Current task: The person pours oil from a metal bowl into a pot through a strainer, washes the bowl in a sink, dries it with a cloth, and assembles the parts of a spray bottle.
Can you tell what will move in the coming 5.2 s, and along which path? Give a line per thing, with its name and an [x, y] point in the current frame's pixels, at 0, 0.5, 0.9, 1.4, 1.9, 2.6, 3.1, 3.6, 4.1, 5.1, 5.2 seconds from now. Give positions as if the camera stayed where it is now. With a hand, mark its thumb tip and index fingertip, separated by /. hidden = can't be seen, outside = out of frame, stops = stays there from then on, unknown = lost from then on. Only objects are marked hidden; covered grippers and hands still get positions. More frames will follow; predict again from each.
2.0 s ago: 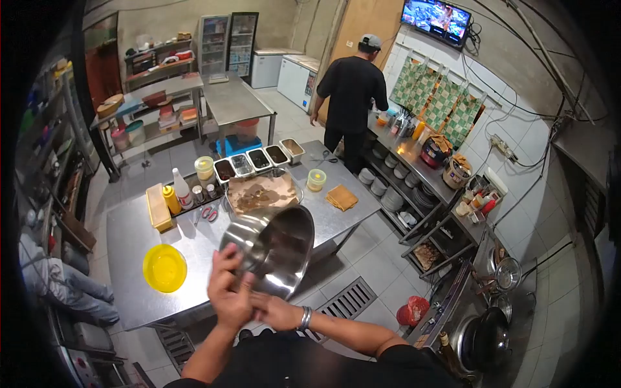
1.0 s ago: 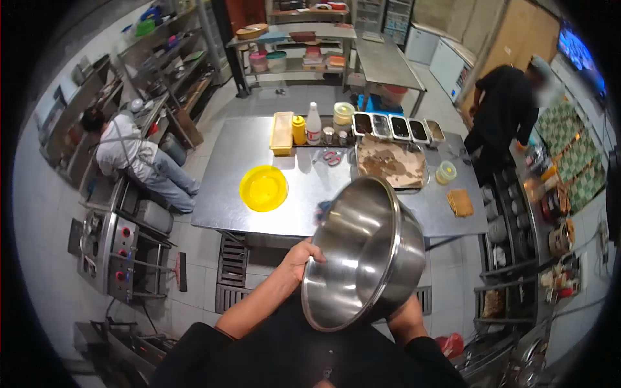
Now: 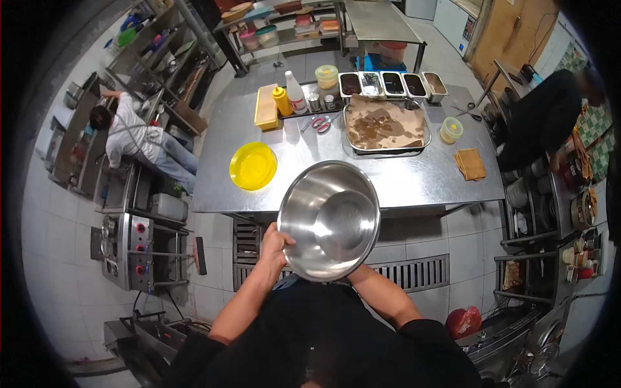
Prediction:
large steel mixing bowl: [329, 221] [331, 180] stops
blue cloth: [373, 274] [379, 290] [383, 263] hidden hidden hidden hidden hidden hidden hidden hidden
left hand: [293, 239]/[286, 225] [303, 200]/[298, 197] [304, 199]/[299, 204] [245, 296]/[251, 303] [190, 289]/[191, 290] [142, 217]/[144, 219] [146, 159]/[147, 159] [163, 133]/[165, 130] [173, 147]/[175, 150] [181, 90]/[180, 92] [180, 82]/[180, 85]
right hand: [325, 223]/[306, 233] [379, 272]/[386, 277] [402, 248]/[392, 249] [359, 183]/[382, 186] [216, 216]/[219, 205] [211, 204]/[213, 206] [225, 210]/[227, 212] [185, 155]/[190, 158] [204, 119]/[212, 115] [215, 46]/[220, 44] [207, 34]/[211, 32]

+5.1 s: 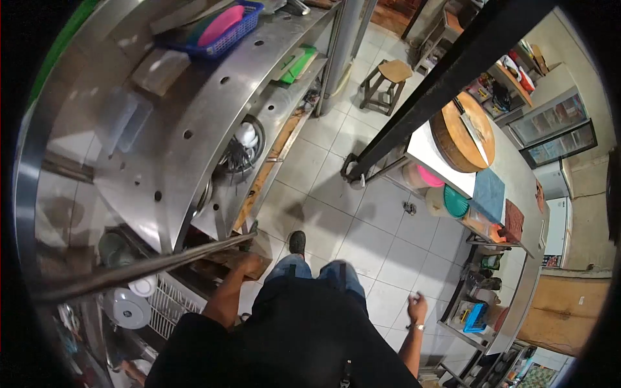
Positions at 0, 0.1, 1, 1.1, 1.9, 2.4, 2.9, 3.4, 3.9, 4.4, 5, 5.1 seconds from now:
white spray bottle body: hidden hidden hidden hidden hidden hidden [401, 195] [462, 330] [444, 383] [456, 369] [452, 367] [441, 364]
spray trigger head with tube: hidden hidden hidden hidden hidden [331, 115] [406, 201] [469, 341] outside [456, 377] [452, 373] [458, 381]
left hand: [262, 262]/[259, 262] [261, 235]/[259, 236] [378, 112]/[376, 112] [393, 109]/[392, 108] [395, 106]/[394, 105] [328, 117]/[329, 114] [396, 194]/[402, 191] [476, 341]/[471, 351] [459, 366]/[469, 376] [470, 363]/[461, 382] [467, 369]/[459, 383] [461, 372]/[458, 384]
right hand: [409, 297]/[417, 293] [425, 266]/[434, 260] [466, 131]/[478, 138] [463, 140]/[474, 147] [452, 159]/[467, 167] [465, 114]/[485, 119] [422, 236]/[454, 226] [454, 324]/[455, 326] [452, 373]/[442, 385] [454, 356]/[444, 369] [447, 355]/[440, 368] [445, 356]/[439, 369]

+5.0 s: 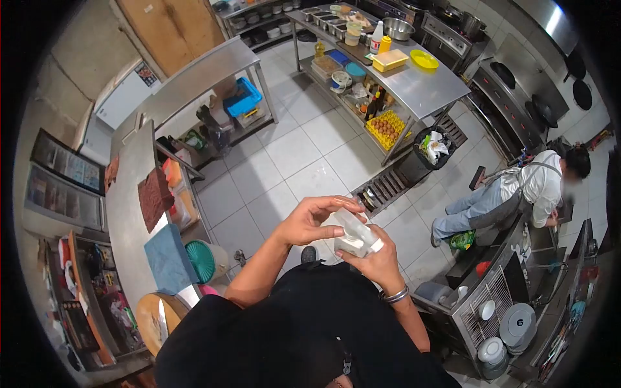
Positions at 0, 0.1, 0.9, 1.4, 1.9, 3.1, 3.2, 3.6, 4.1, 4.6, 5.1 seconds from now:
white spray bottle body: [351, 244] [355, 242] [374, 245] [388, 239] [443, 269] [546, 251] [546, 252] [553, 269] [553, 264] stops
spray trigger head with tube: [356, 228] [361, 216] [340, 221] [278, 154] [333, 143] [472, 137] [475, 130] [486, 109] [483, 107] [490, 115] [497, 120]
left hand: [343, 242]/[360, 206] [350, 239]/[362, 205] [346, 254]/[351, 222] [265, 176]/[288, 142] [322, 151]/[338, 136] [471, 138]/[472, 134] [474, 130]/[475, 128] [484, 109]/[487, 110] [482, 111]/[484, 113] [490, 121]/[488, 121] [497, 125]/[495, 125]
right hand: [342, 253]/[357, 233] [344, 252]/[359, 230] [360, 245]/[375, 224] [372, 240]/[394, 223] [437, 255]/[463, 237] [543, 248]/[551, 255] [546, 250]/[553, 259] [553, 266]/[555, 276] [555, 262]/[559, 269] stops

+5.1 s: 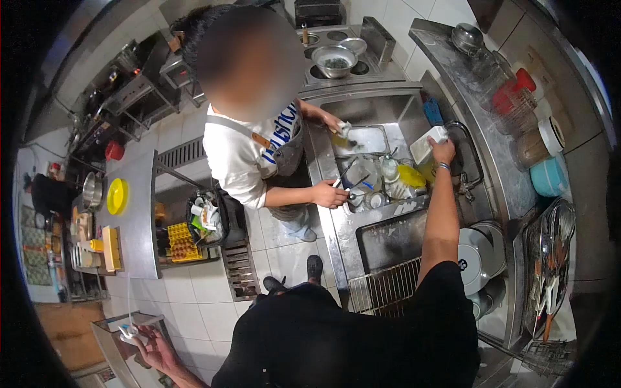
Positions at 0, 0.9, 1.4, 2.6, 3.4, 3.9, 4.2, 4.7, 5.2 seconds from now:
white spray bottle body: [428, 144] [427, 146] [426, 148] [387, 224] [374, 273] [374, 279] [371, 278] [367, 286] [286, 296]
spray trigger head with tube: [129, 332] [130, 338] [129, 335] [143, 304] [358, 266] [370, 274] [374, 280] [363, 277] [263, 300]
left hand: [135, 338]/[135, 326] [135, 345]/[135, 332] [134, 343]/[134, 330] [150, 315]/[140, 293] [353, 284]/[354, 262] [368, 293]/[368, 271] [370, 296]/[374, 273] [363, 291]/[370, 270] [261, 317]/[248, 276]
right hand: [428, 137]/[442, 136] [428, 139]/[444, 136] [428, 141]/[443, 138] [386, 233]/[400, 220] [372, 283]/[386, 269] [372, 286]/[387, 273] [370, 287]/[386, 273] [358, 291]/[373, 277] [273, 304]/[276, 285]

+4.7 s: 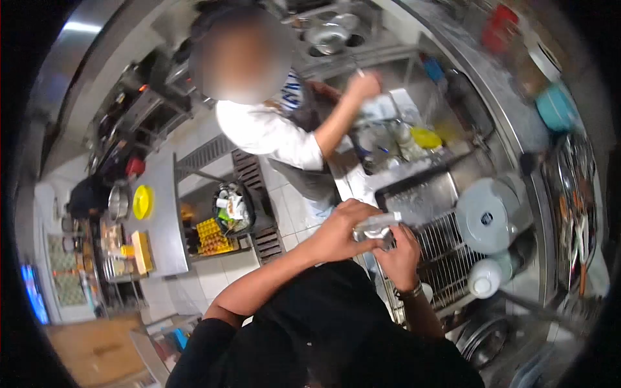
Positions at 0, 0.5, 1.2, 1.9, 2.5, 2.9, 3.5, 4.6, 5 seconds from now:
white spray bottle body: [382, 238] [295, 249] [197, 279] [183, 291] [172, 294] [160, 305] [160, 293] [153, 301] [257, 298]
spray trigger head with tube: [376, 226] [270, 252] [177, 287] [160, 297] [157, 293] [147, 299] [136, 291] [138, 290] [239, 298]
left hand: [375, 239]/[379, 214] [267, 267]/[247, 219] [174, 295]/[139, 269] [164, 312]/[124, 286] [159, 306]/[132, 281] [154, 310]/[125, 291] [134, 306]/[115, 301] [144, 301]/[134, 295] [219, 323]/[202, 302]
right hand: [374, 244]/[387, 227] [284, 261]/[284, 238] [197, 289]/[187, 270] [187, 295]/[175, 280] [175, 301]/[167, 285] [164, 312]/[152, 295] [172, 312]/[151, 276] [163, 302]/[134, 288] [243, 293]/[258, 274]

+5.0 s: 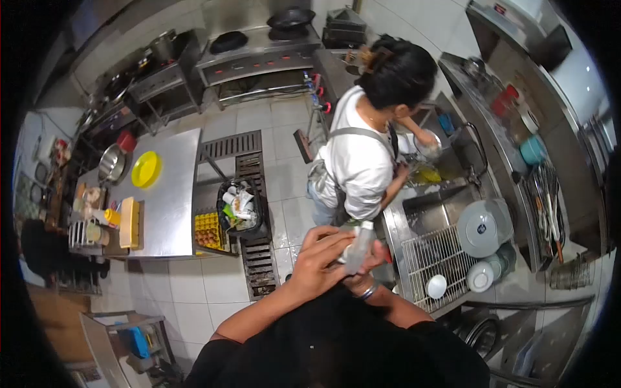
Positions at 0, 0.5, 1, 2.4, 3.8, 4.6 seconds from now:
white spray bottle body: [353, 258] hidden hidden [238, 129] [203, 42] [156, 61]
spray trigger head with tube: [360, 246] hidden hidden [248, 100] [206, 28] [157, 51]
left hand: [351, 267]/[350, 236] [303, 275]/[291, 258] [303, 387]/[314, 354] [215, 203]/[212, 202] [193, 121]/[181, 124] [145, 105]/[136, 109]
right hand: [335, 255]/[360, 233] [411, 209]/[445, 203] [441, 226]/[462, 219] [240, 107]/[245, 99] [203, 31]/[205, 28] [154, 52]/[156, 49]

